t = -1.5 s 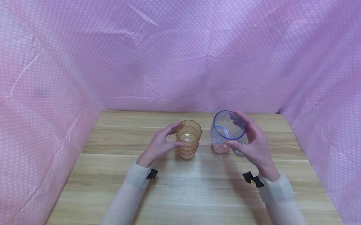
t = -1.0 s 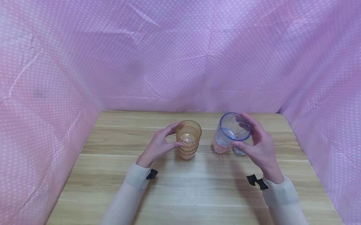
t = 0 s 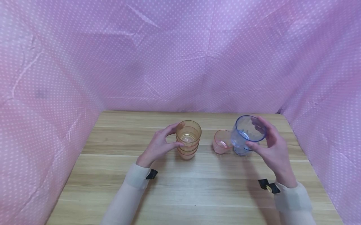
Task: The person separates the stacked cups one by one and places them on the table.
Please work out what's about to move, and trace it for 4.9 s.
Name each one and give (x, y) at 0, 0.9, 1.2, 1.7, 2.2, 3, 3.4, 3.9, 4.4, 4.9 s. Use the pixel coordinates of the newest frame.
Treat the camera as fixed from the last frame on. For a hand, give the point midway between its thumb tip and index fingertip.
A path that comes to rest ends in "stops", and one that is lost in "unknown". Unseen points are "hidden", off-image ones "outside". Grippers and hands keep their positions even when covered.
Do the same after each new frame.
blue transparent plastic cup: (248, 133) (258, 135) (262, 136) (268, 136) (275, 136) (278, 138) (275, 141) (272, 144) stops
right hand: (252, 132) (264, 134) (269, 135) (274, 136) (283, 137) (285, 138) (280, 141) (278, 141) (277, 143) (287, 141)

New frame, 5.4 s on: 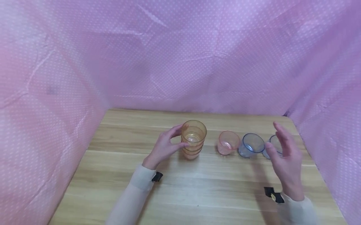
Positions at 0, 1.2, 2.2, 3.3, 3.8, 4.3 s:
right hand: (272, 136) (194, 132) (194, 133) (194, 132) (196, 131) (200, 129)

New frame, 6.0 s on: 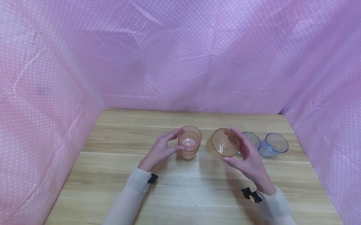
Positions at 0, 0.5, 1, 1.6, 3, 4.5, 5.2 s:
yellow transparent plastic cup: (223, 143) (230, 152) (230, 158) (232, 163) (228, 166) stops
right hand: (228, 146) (230, 153) (230, 159) (230, 164) (234, 164) (194, 138) (190, 138)

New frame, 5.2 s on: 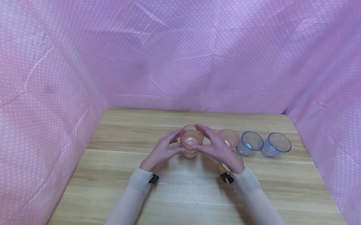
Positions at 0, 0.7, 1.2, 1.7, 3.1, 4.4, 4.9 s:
pink transparent plastic cup: (192, 138) (192, 139) (192, 138) (191, 138) (193, 137) (208, 137) (221, 138)
right hand: (193, 136) (192, 137) (192, 137) (192, 137) (193, 137) (210, 139) (223, 141)

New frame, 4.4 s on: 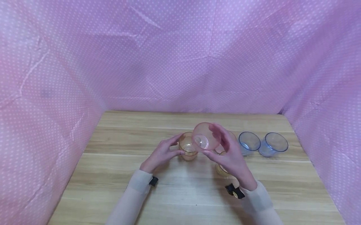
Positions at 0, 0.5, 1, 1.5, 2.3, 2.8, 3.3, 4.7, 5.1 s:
pink transparent plastic cup: (205, 137) (217, 138) (228, 140) (240, 144) (254, 148) (260, 151) (263, 154) (257, 164) (257, 165)
right hand: (207, 140) (220, 141) (232, 143) (245, 147) (259, 152) (265, 154) (268, 158) (260, 166) (261, 167)

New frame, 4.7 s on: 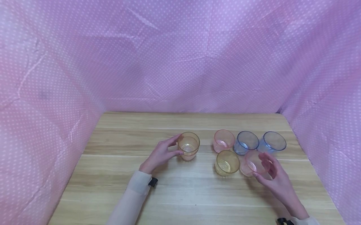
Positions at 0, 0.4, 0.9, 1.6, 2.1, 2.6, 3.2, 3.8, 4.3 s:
right hand: (259, 165) (259, 166) (263, 164) (259, 153) (223, 147) (197, 144) (188, 143) stops

